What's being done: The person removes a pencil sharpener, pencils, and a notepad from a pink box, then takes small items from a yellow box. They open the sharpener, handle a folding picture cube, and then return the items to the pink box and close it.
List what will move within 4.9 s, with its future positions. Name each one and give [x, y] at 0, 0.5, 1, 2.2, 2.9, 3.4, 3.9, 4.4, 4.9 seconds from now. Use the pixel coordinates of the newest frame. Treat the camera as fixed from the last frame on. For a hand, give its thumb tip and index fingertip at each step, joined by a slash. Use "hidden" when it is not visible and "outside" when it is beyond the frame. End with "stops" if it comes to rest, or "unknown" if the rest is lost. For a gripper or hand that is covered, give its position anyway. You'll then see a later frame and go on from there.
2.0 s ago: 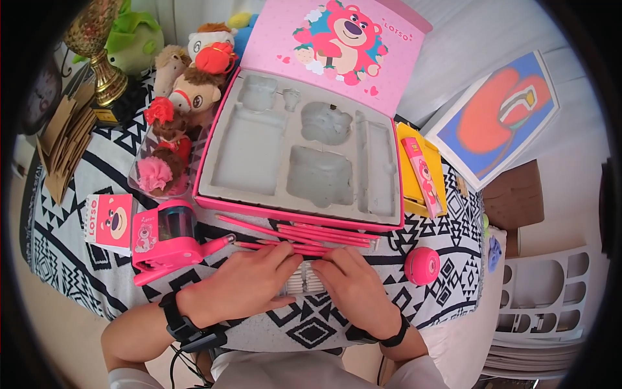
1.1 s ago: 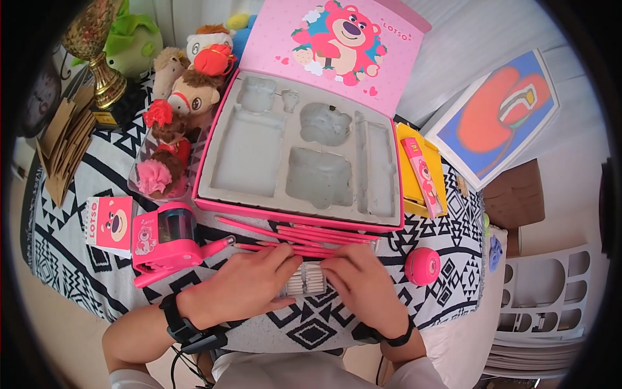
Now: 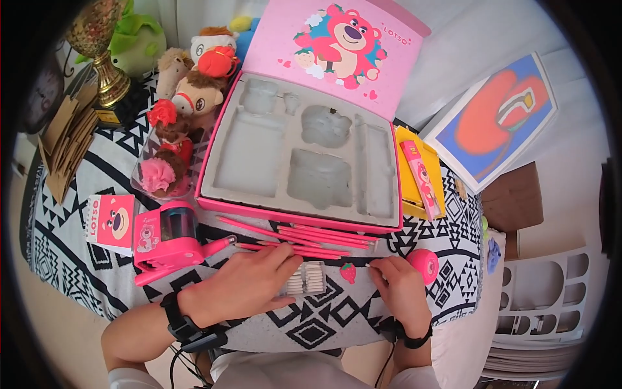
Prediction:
right hand: [374, 272]/[376, 265] [320, 275]/[321, 267] [326, 277]/[325, 267] [311, 300]/[306, 293] [340, 279]/[335, 270] [377, 250]/[383, 245] [316, 293]/[315, 284] [309, 298]/[300, 290] [307, 297]/[299, 288]

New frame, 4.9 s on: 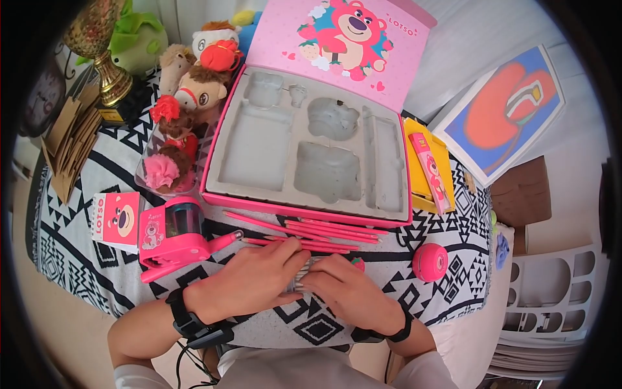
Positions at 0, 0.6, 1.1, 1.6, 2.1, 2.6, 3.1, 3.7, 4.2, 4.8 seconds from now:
small clear eraser refill case with pink label: [303, 273] [301, 272] [314, 273] [315, 273] [317, 277] [307, 276] [307, 271] [331, 280] [316, 291] [316, 293]
left hand: [296, 295]/[305, 255] [297, 295]/[307, 255] [297, 295]/[307, 255] [297, 294]/[307, 254] [300, 296]/[314, 253] [298, 294]/[314, 253] [301, 301]/[310, 256] [315, 319]/[332, 268] [315, 312]/[329, 270] [310, 310]/[326, 270]
right hand: [315, 292]/[307, 284] [320, 292]/[306, 286] [352, 268]/[346, 254] [383, 245]/[387, 239] [355, 269]/[359, 258] [316, 287]/[316, 280] [311, 293]/[311, 286] [347, 263]/[344, 264] [324, 287]/[325, 271] [325, 289]/[316, 283]

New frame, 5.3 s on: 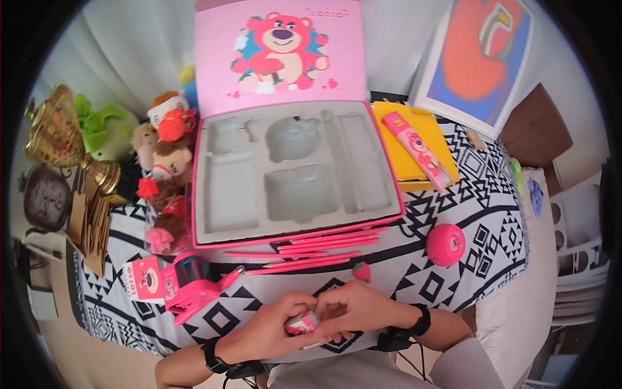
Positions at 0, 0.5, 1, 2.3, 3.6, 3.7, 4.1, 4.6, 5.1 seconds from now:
small clear eraser refill case with pink label: [302, 324] [278, 321] [291, 292] [287, 276] [315, 310] [310, 301] [300, 302] [293, 317] [296, 306]
black elastic band: hidden hidden hidden [317, 298] [311, 310] [307, 306] [298, 300] [287, 322] [293, 313]
left hand: [321, 341]/[314, 299] [291, 325]/[287, 312] [285, 280]/[291, 269] [278, 274]/[286, 260] [308, 311]/[318, 286] [306, 306]/[318, 283] [301, 297]/[305, 272] [302, 299]/[310, 299] [301, 294]/[311, 290]
right hand: [315, 324]/[317, 323] [332, 375]/[325, 376] [400, 230]/[406, 212] [321, 294]/[316, 277] [326, 286]/[324, 278] [329, 286]/[326, 277] [319, 310]/[305, 286] [321, 329]/[300, 318] [332, 324]/[304, 319]

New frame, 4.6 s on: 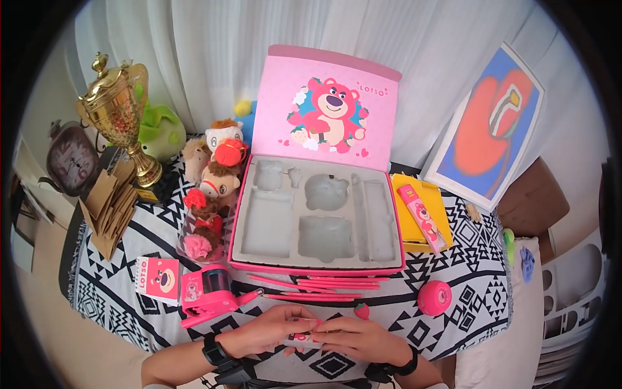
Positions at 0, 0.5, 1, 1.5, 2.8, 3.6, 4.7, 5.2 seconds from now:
small clear eraser refill case with pink label: [303, 336] [307, 328] [304, 323] [263, 172] [270, 177] stops
pink crank pencil sharpener: [209, 293] [209, 293] [209, 293] [209, 293] [209, 293] [210, 293] [315, 321] [332, 238]
black elastic band: [302, 336] [308, 330] hidden hidden [268, 177] stops
left hand: [314, 323]/[318, 326] [314, 318]/[320, 318] [293, 289]/[324, 321] [316, 307]/[324, 333] [304, 367]/[306, 356] [227, 326]/[184, 282] [333, 350]/[329, 303] [347, 264]/[341, 216]
right hand: [327, 349]/[313, 335] [335, 347]/[315, 337] [328, 333]/[316, 321] [271, 183]/[267, 172] [373, 378]/[366, 374] [313, 367]/[305, 361] [333, 320]/[314, 297] [327, 307]/[304, 332]

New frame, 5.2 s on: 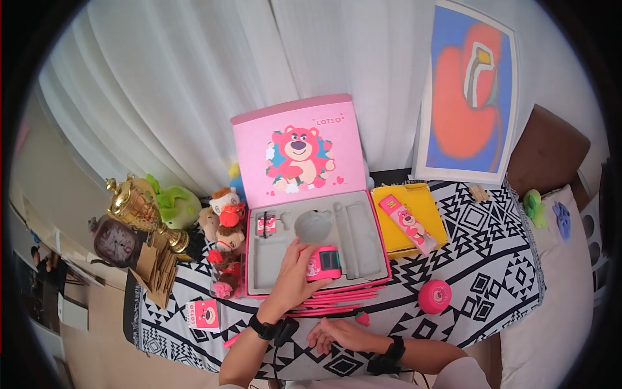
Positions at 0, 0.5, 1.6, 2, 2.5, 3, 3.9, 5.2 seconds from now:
pink crank pencil sharpener: [324, 263] [305, 265] stops
long pink pencil carton: [408, 224] [408, 224] [408, 224] [406, 221] [320, 343] [258, 334] [238, 328] [298, 275]
bunch of pink pencils: [335, 299] [335, 299] [335, 299] [335, 299] [335, 299] [326, 305] [398, 293] [374, 278]
left hand: [331, 283]/[318, 247] [326, 315]/[312, 271] [246, 328]/[235, 315] [300, 350]/[297, 337] [307, 359]/[291, 332] [273, 338]/[264, 333] [259, 327]/[255, 325] [311, 298]/[290, 280]
right hand: [322, 319]/[310, 340] [316, 331]/[312, 341] [391, 270]/[400, 249] [415, 251]/[430, 226] [345, 351]/[330, 327] [327, 318]/[324, 297] [342, 306]/[351, 302] [353, 264]/[345, 269]

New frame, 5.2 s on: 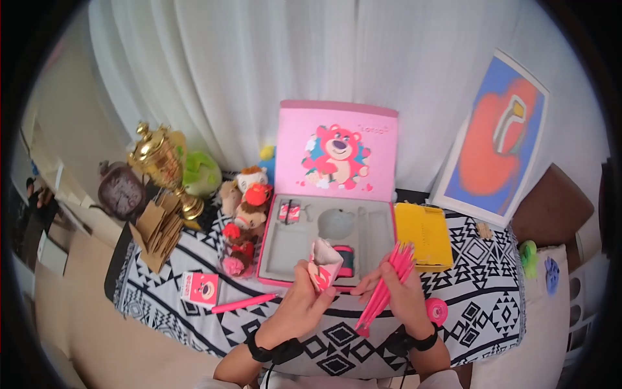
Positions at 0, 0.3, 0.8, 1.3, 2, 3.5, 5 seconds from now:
long pink pencil carton: [324, 265] [334, 248] [356, 266] [349, 263] [337, 259] [343, 260] [360, 265]
bunch of pink pencils: [387, 284] [408, 260] [389, 249] [387, 252] [366, 232] [445, 249] [448, 253]
left hand: [334, 289]/[316, 269] [349, 255]/[349, 231] [377, 277]/[373, 270] [367, 281]/[369, 269] [358, 264]/[359, 262] [360, 278]/[365, 265] [362, 290]/[370, 278]
right hand: [382, 264]/[372, 268] [422, 231]/[411, 227] [393, 222]/[384, 218] [386, 233]/[375, 229] [407, 237]/[407, 222] [433, 228]/[431, 221] [435, 234]/[431, 227]

